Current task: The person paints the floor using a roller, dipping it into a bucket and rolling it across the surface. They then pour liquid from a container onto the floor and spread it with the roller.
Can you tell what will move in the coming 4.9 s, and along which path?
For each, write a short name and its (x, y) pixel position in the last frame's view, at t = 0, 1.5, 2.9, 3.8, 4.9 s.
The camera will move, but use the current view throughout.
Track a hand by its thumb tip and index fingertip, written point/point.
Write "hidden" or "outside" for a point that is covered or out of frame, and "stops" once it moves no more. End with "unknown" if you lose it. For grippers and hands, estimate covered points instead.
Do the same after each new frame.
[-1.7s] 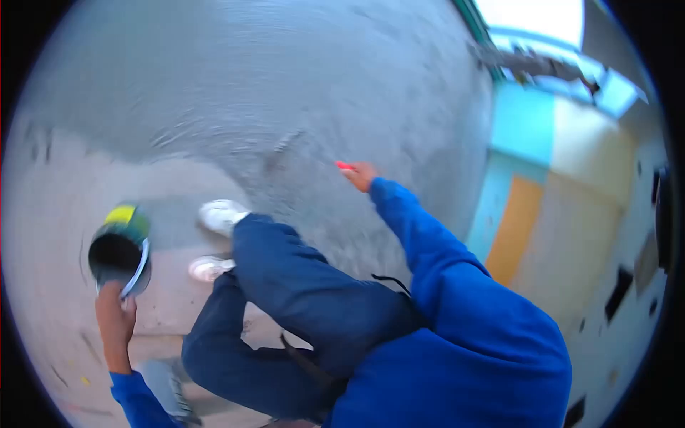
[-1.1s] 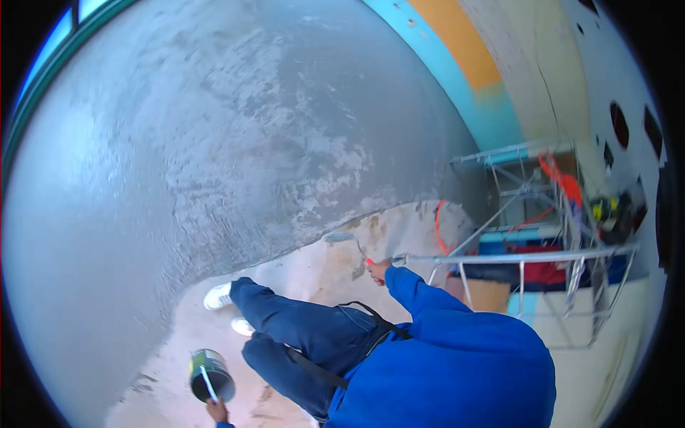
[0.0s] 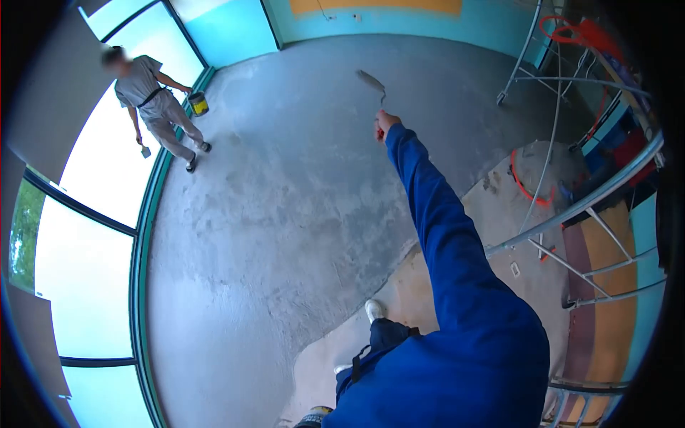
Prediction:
green paint bucket with white handle: (317, 418) (311, 369) (302, 350) (324, 267) hidden
small paint roller with red handle: (381, 101) (436, 221) (455, 205) (286, 260) hidden
left hand: (313, 376)/(316, 379) (296, 383)/(298, 388) (282, 359)/(284, 363) (291, 281)/(315, 292) (342, 330)/(350, 326)
right hand: (375, 118)/(377, 125) (437, 234)/(442, 234) (453, 213)/(455, 214) (327, 271)/(325, 260) (593, 211)/(530, 163)

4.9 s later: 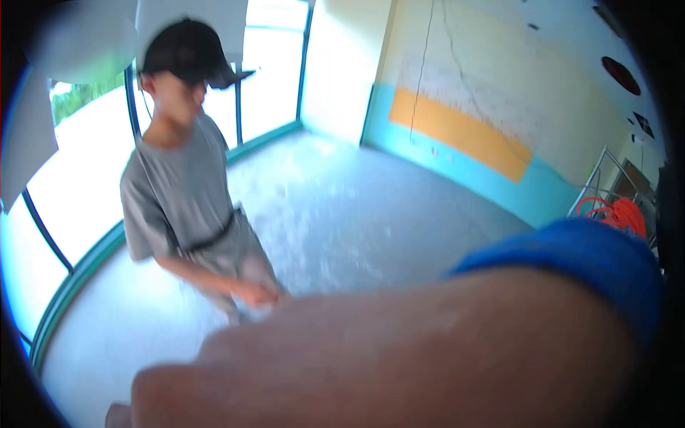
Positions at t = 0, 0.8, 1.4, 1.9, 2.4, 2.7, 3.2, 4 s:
green paint bucket with white handle: hidden outside outside outside outside (190, 426) (173, 397) (161, 280)
small paint roller with red handle: hidden hidden outside outside (178, 427) (167, 425) (148, 397) (141, 275)
left hand: (251, 407)/(260, 408) outside (199, 427)/outside (197, 426)/outside (177, 424)/(185, 427) (165, 422)/(173, 424) (149, 375)/(157, 379) (140, 271)/(144, 275)
right hand: outside/(281, 420) outside unknown

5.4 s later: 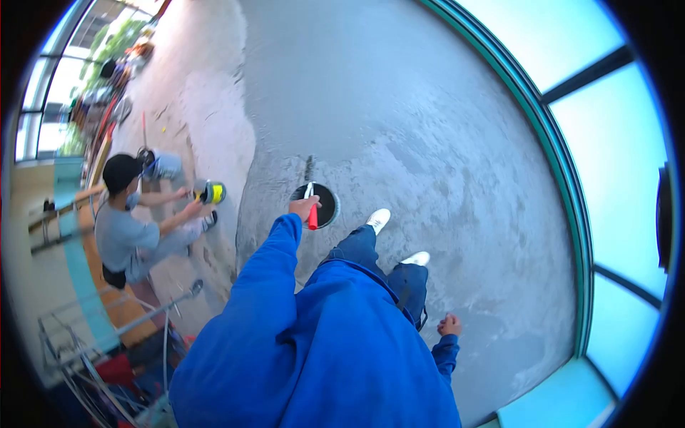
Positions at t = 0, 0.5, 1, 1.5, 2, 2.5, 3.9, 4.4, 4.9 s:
green paint bucket with white handle: (316, 205) (411, 188) (492, 151) (504, 130) (493, 122) (474, 118) (468, 121) stops
small paint roller with red handle: (310, 193) (416, 168) (519, 139) (576, 123) (569, 134) (531, 107) (490, 119) (518, 116) (520, 117)
left hand: (316, 196)/(318, 205) (420, 174)/(420, 184) (519, 147)/(515, 156) (525, 117)/(520, 124) (502, 105)/(500, 108) (486, 113)/(479, 115) (524, 119)/(520, 114) (533, 123)/(530, 117) (540, 115)/(538, 109)
right hand: (448, 314)/(447, 314) (463, 211)/(456, 208) (524, 166)/(515, 163) (578, 148)/(575, 142) (578, 149)/(579, 149) (542, 118)/(543, 122) (498, 113)/(493, 114) (529, 121)/(527, 117) (528, 129)/(527, 123)

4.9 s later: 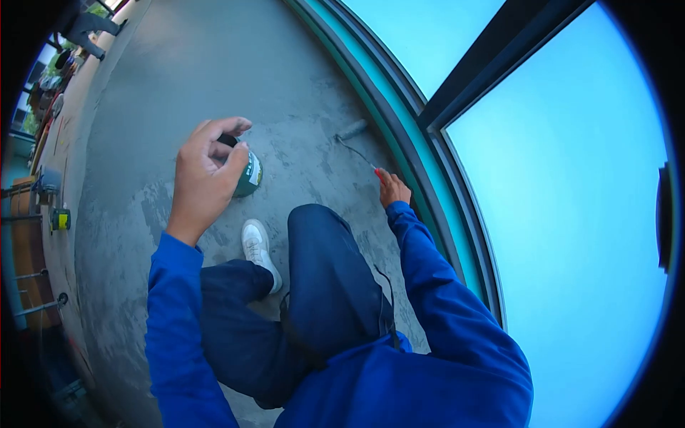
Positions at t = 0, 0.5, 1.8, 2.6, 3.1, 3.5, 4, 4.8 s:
small paint roller with red handle: (362, 155) (398, 239) (216, 175) (314, 145) (367, 168) hidden hidden (369, 162)
left hand: (243, 146)/(243, 123) (248, 131)/(253, 113) unknown
right hand: (381, 182)/(381, 168) (413, 275)/(416, 262) (227, 164)/(225, 160) (349, 171)/(347, 155) (403, 226)/(405, 212) (401, 233)/(404, 222) (400, 235)/(405, 227) (393, 227)/(399, 225)

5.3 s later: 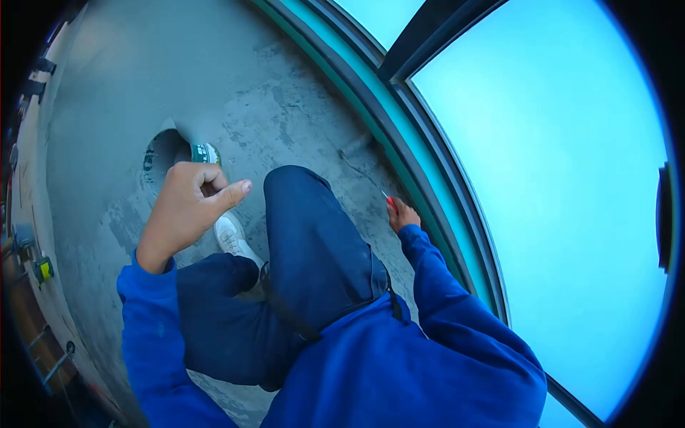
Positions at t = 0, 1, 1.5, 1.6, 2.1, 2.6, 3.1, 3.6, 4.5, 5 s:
small paint roller with red handle: (367, 178) (351, 150) (379, 200) (364, 176) (293, 78) (349, 147) (345, 144) (356, 151) (282, 66) (258, 38)
left hand: (247, 186)/(220, 205) (231, 198)/(207, 208) (239, 202)/(214, 208) (239, 205)/(213, 212) (231, 225)/(211, 230) (234, 215)/(211, 220) (253, 214)/(229, 220) (386, 233)/(360, 223) (279, 225)/(273, 224) (253, 221)/(253, 219)
right hand: (389, 206)/(392, 199) (372, 175)/(376, 171) (400, 231)/(404, 225) (385, 206)/(389, 200) (312, 97)/(319, 98) (377, 176)/(381, 171) (366, 173)/(367, 163) (380, 182)/(380, 171) (307, 86)/(307, 79) (276, 50)/(278, 45)

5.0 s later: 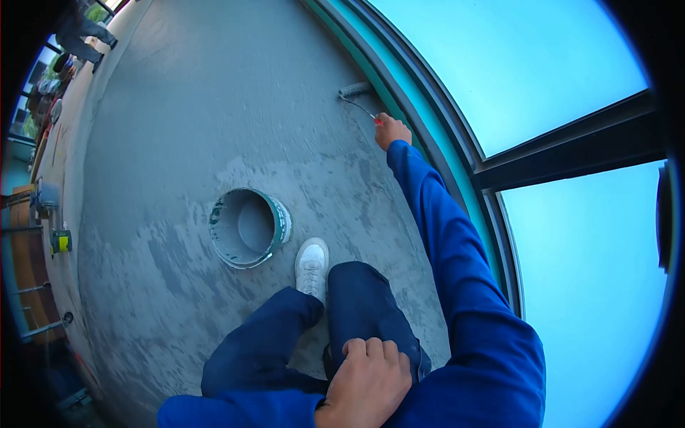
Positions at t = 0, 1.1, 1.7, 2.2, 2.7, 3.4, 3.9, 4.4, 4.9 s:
small paint roller with red handle: (360, 106) (359, 107) (365, 119) (423, 230) (450, 314) (383, 174) (385, 190) (360, 111) (353, 101)
left hand: (384, 374)/(382, 370) (371, 370)/(369, 368) (361, 369)/(359, 365) (393, 382)/(389, 372) (403, 377)/(400, 368) (389, 377)/(382, 365) (376, 376)/(368, 368) (353, 360)/(350, 358) (359, 359)/(357, 356)
right hand: (378, 126)/(379, 120) (378, 127)/(378, 123) (384, 141)/(387, 137) (442, 263)/(444, 254) (464, 349)/(466, 340) (397, 203)/(398, 195) (408, 221)/(409, 211) (379, 133)/(379, 129) (373, 119)/(374, 115)

